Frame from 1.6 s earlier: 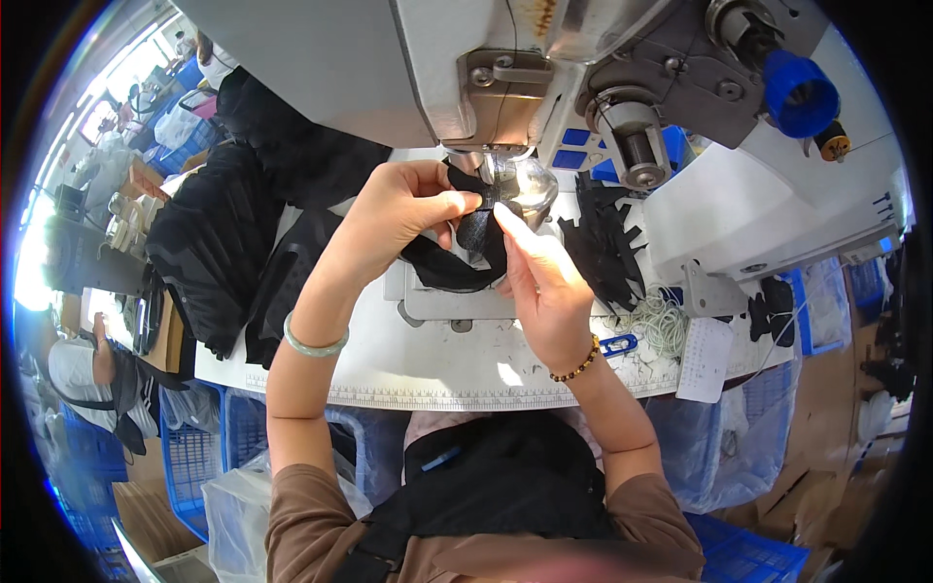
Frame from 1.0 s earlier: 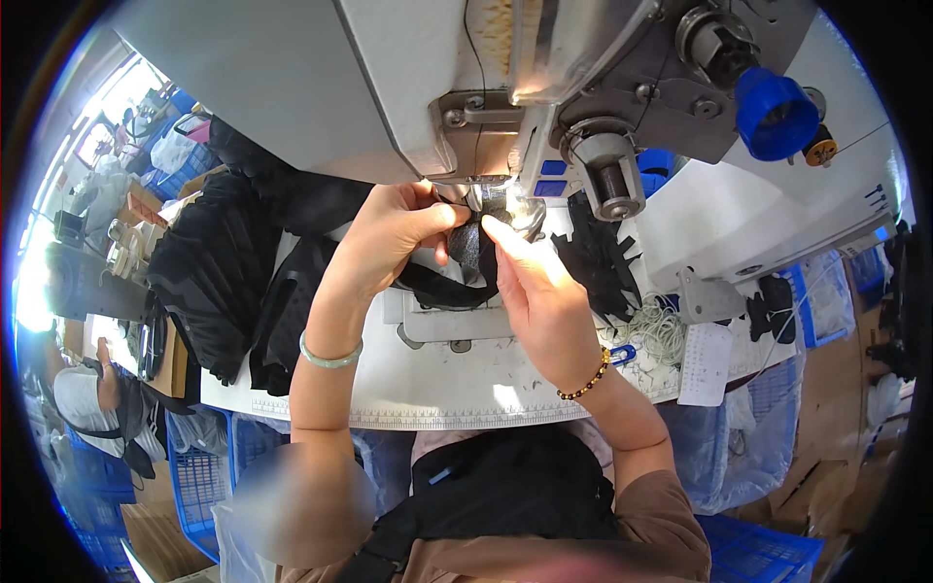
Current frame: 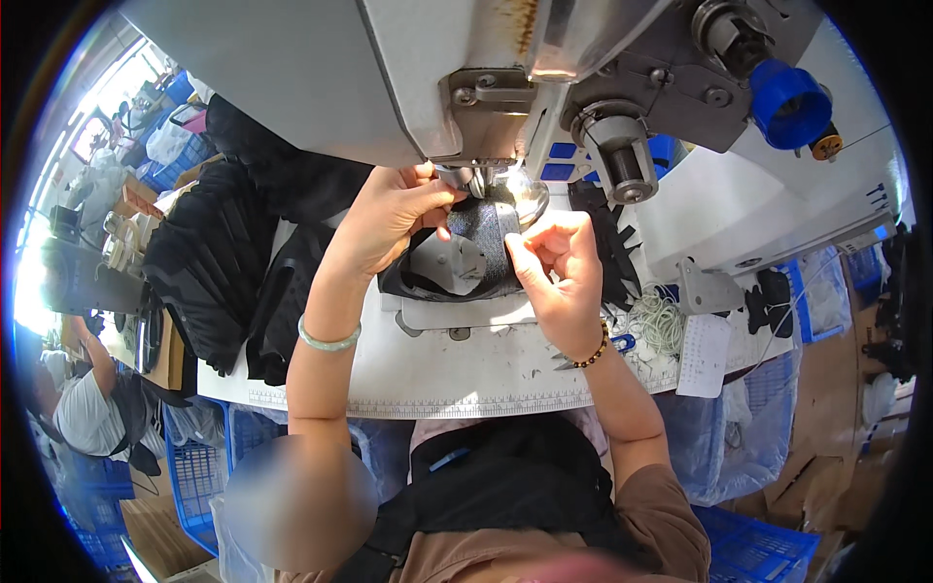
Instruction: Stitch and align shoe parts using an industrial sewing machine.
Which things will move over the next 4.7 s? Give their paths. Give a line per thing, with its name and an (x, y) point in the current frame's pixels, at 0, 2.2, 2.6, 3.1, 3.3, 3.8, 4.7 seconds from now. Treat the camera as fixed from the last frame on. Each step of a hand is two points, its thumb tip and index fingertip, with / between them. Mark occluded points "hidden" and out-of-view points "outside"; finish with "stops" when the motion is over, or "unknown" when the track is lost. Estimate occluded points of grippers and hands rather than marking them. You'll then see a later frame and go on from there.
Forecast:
black shoe upper: (469, 251) (352, 326) (304, 460) (225, 367) hidden hidden hidden
black shoe upper: (286, 294) (286, 294) (286, 294) (286, 294) (286, 294) (286, 294) (198, 288)
stack of black shoe uppers: (208, 259) (208, 259) (296, 262) (242, 249) (236, 245) (207, 260) (207, 260)
left hand: (457, 184)/(465, 183) (390, 347)/(403, 341) (197, 350)/(194, 312) (186, 328)/(192, 323) (175, 309)/(180, 306) (316, 339)/(280, 316) (197, 338)/(163, 317)
right hand: (509, 248)/(536, 231) (414, 355)/(399, 331) (342, 475)/(307, 465) (245, 399)/(235, 383) (245, 391)/(234, 371) (371, 446)/(350, 437) (402, 386)/(382, 383)

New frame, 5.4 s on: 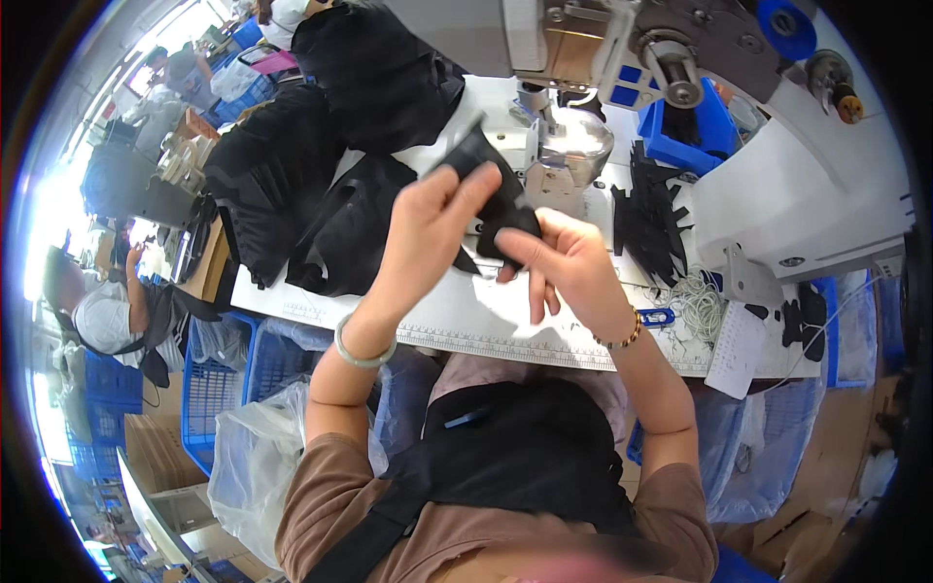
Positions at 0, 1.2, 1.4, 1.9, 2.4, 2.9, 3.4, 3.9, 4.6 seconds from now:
black shoe upper: (488, 192) (521, 161) (514, 178) (514, 178) (514, 178) (514, 178) (514, 178) (514, 178) (517, 187)
short black fabric strip: hidden hidden hidden (570, 269) (574, 265) (576, 272) (571, 272) (554, 264) (530, 124)
short black fabric strip: hidden hidden hidden (560, 251) (532, 290) stops
left hand: (481, 180)/(483, 198) (507, 189)/(504, 178) (513, 230)/(514, 220) (563, 254)/(567, 260) (538, 264)/(539, 233) (570, 281)/(582, 262) (563, 270)/(571, 256) (548, 263)/(545, 266) (505, 123)/(510, 129)
right hand: (510, 239)/(505, 252) (670, 230)/(677, 230) (671, 234)/(678, 235) (572, 293)/(586, 272) (587, 275)/(583, 275) (584, 282)/(586, 274) (578, 268)/(584, 264) (574, 277)/(574, 243) (557, 173)/(576, 174)

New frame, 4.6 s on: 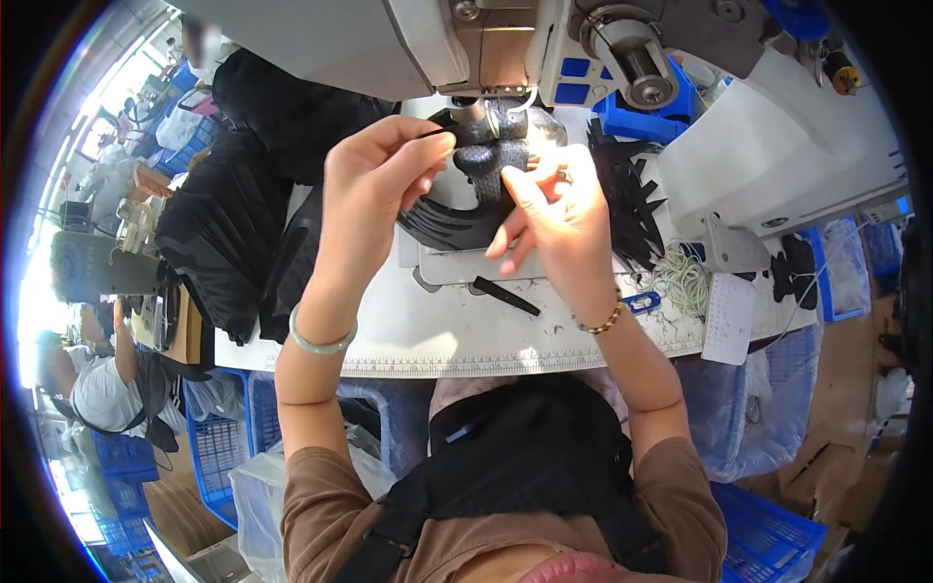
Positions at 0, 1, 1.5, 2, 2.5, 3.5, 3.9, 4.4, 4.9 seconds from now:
black shoe upper: (469, 197) (470, 206) (472, 207) (473, 210) (476, 209) (475, 221) (469, 236) (348, 246) (365, 237)
short black fabric strip: (466, 133) (493, 155) (493, 156) (493, 146) (495, 140) hidden hidden hidden hidden
left hand: (439, 137)/(447, 142) (477, 154)/(470, 168) (474, 152)/(471, 167) (473, 138)/(486, 145) (473, 132)/(480, 139) (462, 133)/(473, 141) (451, 215)/(433, 222) (358, 300)/(387, 299) (362, 270)/(374, 266)
right hand: (507, 179)/(528, 175) (512, 200)/(511, 166) (515, 202)/(511, 165) (511, 196)/(511, 161) (509, 193)/(528, 158) (546, 180)/(573, 170) (481, 207)/(445, 159) (345, 238)/(355, 226) (398, 304)/(341, 303)

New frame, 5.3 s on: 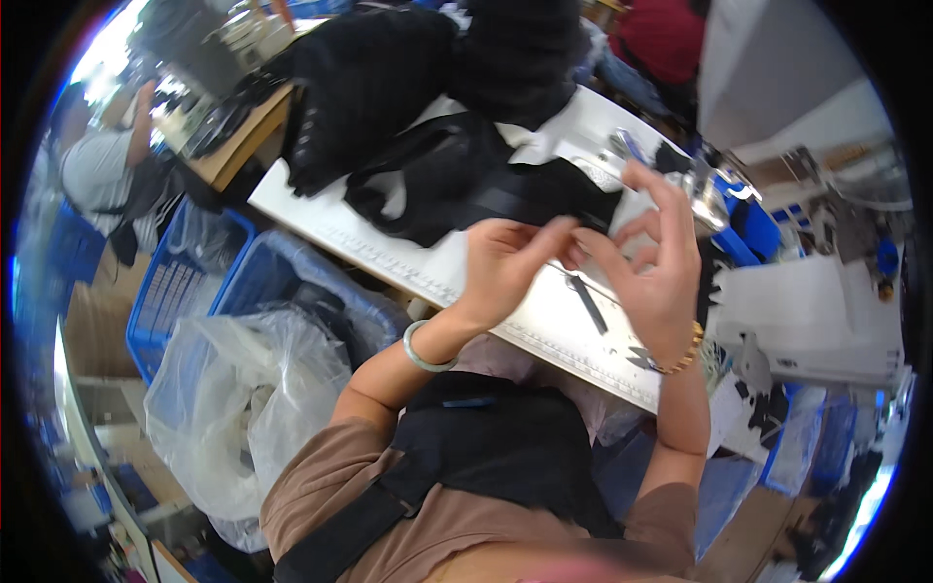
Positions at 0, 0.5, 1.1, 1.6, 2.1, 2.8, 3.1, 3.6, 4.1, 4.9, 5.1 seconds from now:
black shoe upper: (542, 197) (344, 203) (307, 168) hidden hidden hidden hidden hidden hidden hidden hidden
black shoe upper: (423, 178) (423, 178) (423, 178) (423, 178) (423, 178) (468, 164) (599, 194) (644, 177) (668, 196) (670, 209) (670, 209)
stack of black shoe uppers: (364, 90) (350, 99) (379, 87) (380, 77) stops
left hand: (570, 229)/(576, 231) (245, 118)/(263, 115) (289, 104)/(294, 104) (436, 196)/(418, 153) (383, 153)/(375, 152) (393, 128)/(412, 112) (579, 178)/(573, 193) (634, 124)/(635, 133) (606, 210)/(617, 198) (575, 300)/(589, 295) (585, 299)/(594, 295)
right hand: (589, 230)/(612, 196) (348, 258)/(323, 229) (306, 215)/(307, 190) (418, 338)/(413, 326) (488, 284)/(494, 278) (510, 274)/(493, 236) (605, 236)/(592, 239) (669, 212)/(651, 214) (660, 217)/(643, 218) (601, 332)/(603, 328) (619, 336)/(609, 337)

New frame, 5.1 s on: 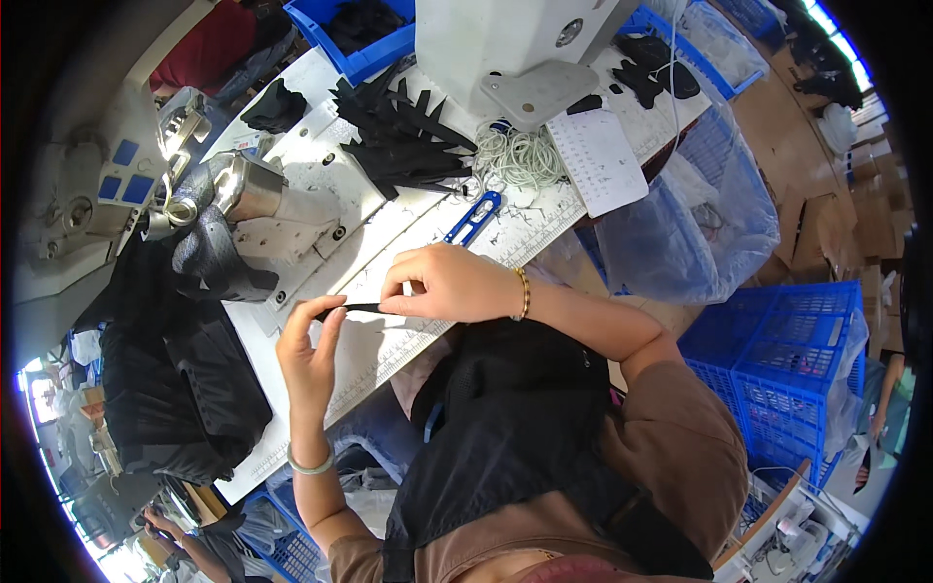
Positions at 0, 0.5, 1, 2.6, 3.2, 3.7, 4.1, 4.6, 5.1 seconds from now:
black shoe upper: (211, 251) (211, 251) (211, 251) (211, 251) (211, 251) (239, 269) (236, 275) (233, 268) (232, 269)
short black fabric strip: (360, 308) (354, 302) (362, 278) (317, 292) (198, 263) (229, 219) (219, 225) (226, 219) (226, 217)
left hand: (342, 314)/(341, 303) (318, 309)/(316, 294) (338, 273)/(329, 251) (313, 305)/(315, 307) (188, 292)/(198, 286) (212, 238)/(221, 243) (209, 233)/(217, 249) (214, 227)/(222, 234) (219, 231)/(218, 241)
right hand: (387, 300)/(391, 303) (367, 303)/(355, 306) (370, 276)/(365, 267) (347, 298)/(318, 270) (260, 258)/(280, 220) (269, 230)/(268, 202) (269, 232)/(236, 220) (280, 238)/(240, 224) (282, 240)/(237, 224)

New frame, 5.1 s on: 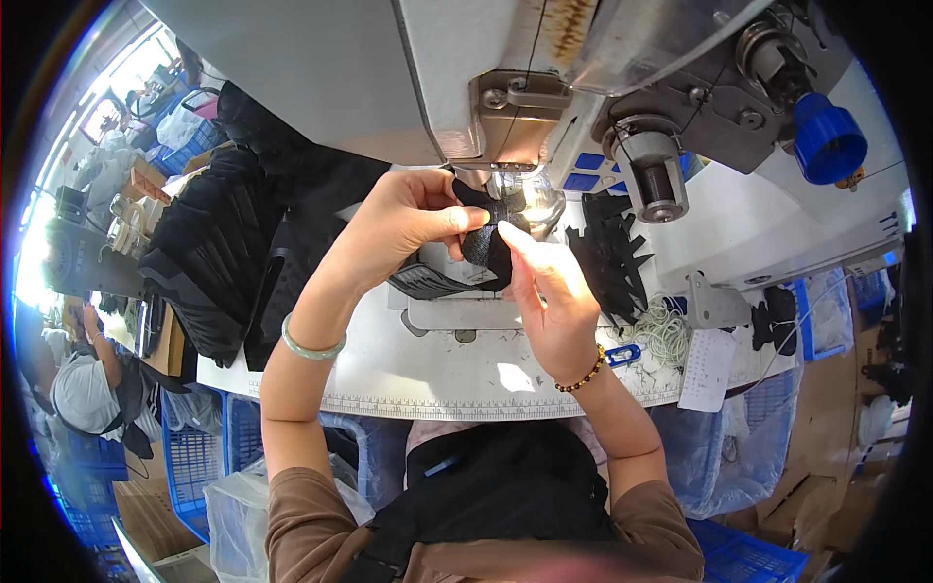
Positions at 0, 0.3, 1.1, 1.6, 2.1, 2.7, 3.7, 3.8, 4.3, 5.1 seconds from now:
black shoe upper: (469, 255) (468, 256) (465, 259) (466, 263) (474, 271) (477, 269) (413, 276) (406, 283) (312, 263) (366, 295)
blue thread snips: (618, 356) (618, 356) (618, 356) (618, 356) (618, 356) (618, 356) (618, 356) (618, 356) (603, 358) (607, 237)
shiny metal bobbin cover: (542, 208) (542, 208) (542, 208) (542, 208) (542, 208) (542, 208) (544, 190) (573, 191) (581, 231) (581, 231)
left hand: (481, 216)/(467, 219) (482, 214)/(469, 217) (477, 194)/(484, 196) (470, 185)/(483, 189) (462, 175)/(477, 181) (463, 179)/(476, 185) (401, 258)/(410, 236) (392, 272)/(399, 239) (239, 263)/(275, 166) (435, 331)/(438, 327)
right hand: (513, 269)/(507, 231) (515, 267)/(507, 232) (513, 258)/(509, 219) (517, 244)/(542, 229) (520, 243)/(559, 237) (525, 250)/(559, 236) (518, 236)/(522, 170) (547, 222)/(557, 161) (596, 374)/(594, 356) (565, 195)/(556, 217)

